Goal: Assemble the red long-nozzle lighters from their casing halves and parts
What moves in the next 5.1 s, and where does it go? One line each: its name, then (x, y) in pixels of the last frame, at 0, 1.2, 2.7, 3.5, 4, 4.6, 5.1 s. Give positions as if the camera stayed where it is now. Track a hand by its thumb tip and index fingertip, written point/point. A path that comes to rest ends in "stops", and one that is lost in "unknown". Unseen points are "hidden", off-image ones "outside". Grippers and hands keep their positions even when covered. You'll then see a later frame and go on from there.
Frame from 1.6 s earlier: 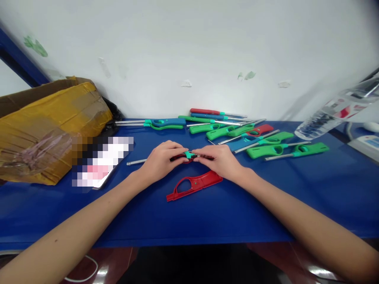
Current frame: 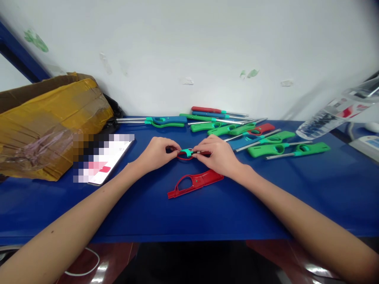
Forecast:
left hand: (180, 151)/(181, 152) (187, 159)/(190, 153) (187, 157)/(187, 156) stops

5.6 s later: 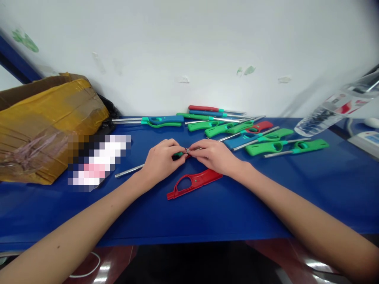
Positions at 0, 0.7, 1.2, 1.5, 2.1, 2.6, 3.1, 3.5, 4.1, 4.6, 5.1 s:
left hand: (185, 154)/(186, 152) (184, 155)/(186, 155) (180, 159)/(183, 160) (180, 159)/(181, 162) (179, 152)/(179, 148) (183, 160)/(182, 158) (177, 157)/(177, 158) (178, 159)/(177, 160) (184, 165)/(186, 160) stops
right hand: (195, 155)/(188, 156) (197, 155)/(188, 156) (197, 157)/(187, 157) (195, 157)/(187, 158) (194, 159)/(190, 160) (192, 161)/(187, 158) stops

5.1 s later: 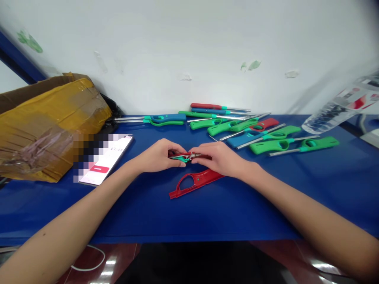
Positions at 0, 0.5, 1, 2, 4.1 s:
right hand: (193, 161)/(188, 158) (192, 160)/(190, 159) (193, 158)/(190, 160) (196, 154)/(195, 159) (198, 159)/(194, 158)

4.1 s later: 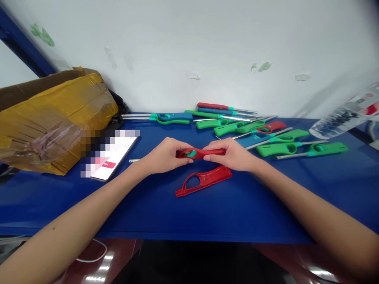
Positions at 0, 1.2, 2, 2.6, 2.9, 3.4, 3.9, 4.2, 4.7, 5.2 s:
right hand: (204, 158)/(200, 157) (210, 151)/(201, 149) (208, 153)/(201, 149) (210, 152)/(201, 148) stops

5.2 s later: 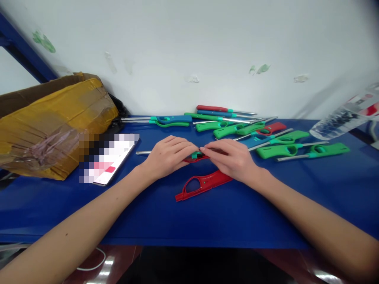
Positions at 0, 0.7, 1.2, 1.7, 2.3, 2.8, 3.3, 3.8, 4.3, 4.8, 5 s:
left hand: (194, 163)/(199, 148) (190, 159)/(193, 152) (187, 156)/(189, 153) (185, 151)/(188, 151) (190, 156)/(193, 152) (194, 165)/(196, 156) (194, 164)/(195, 155) (194, 164)/(196, 154) (193, 163)/(196, 154) (195, 160)/(198, 154) (196, 159)/(199, 155)
right hand: (211, 154)/(201, 153) (209, 157)/(201, 155) (207, 162)/(200, 155) (207, 161)/(201, 154) (207, 162)/(199, 155) (203, 158)/(200, 158) stops

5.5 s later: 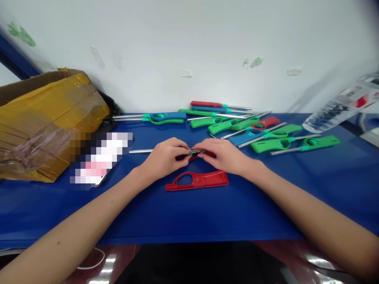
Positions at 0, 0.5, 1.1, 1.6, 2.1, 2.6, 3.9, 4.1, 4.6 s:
left hand: (190, 156)/(193, 155) (188, 156)/(192, 155) (188, 155)/(191, 155) (188, 155)/(191, 154) (182, 151)/(185, 144) (178, 149)/(183, 150) (182, 150)/(186, 150) (182, 151)/(187, 151) (178, 150)/(186, 148)

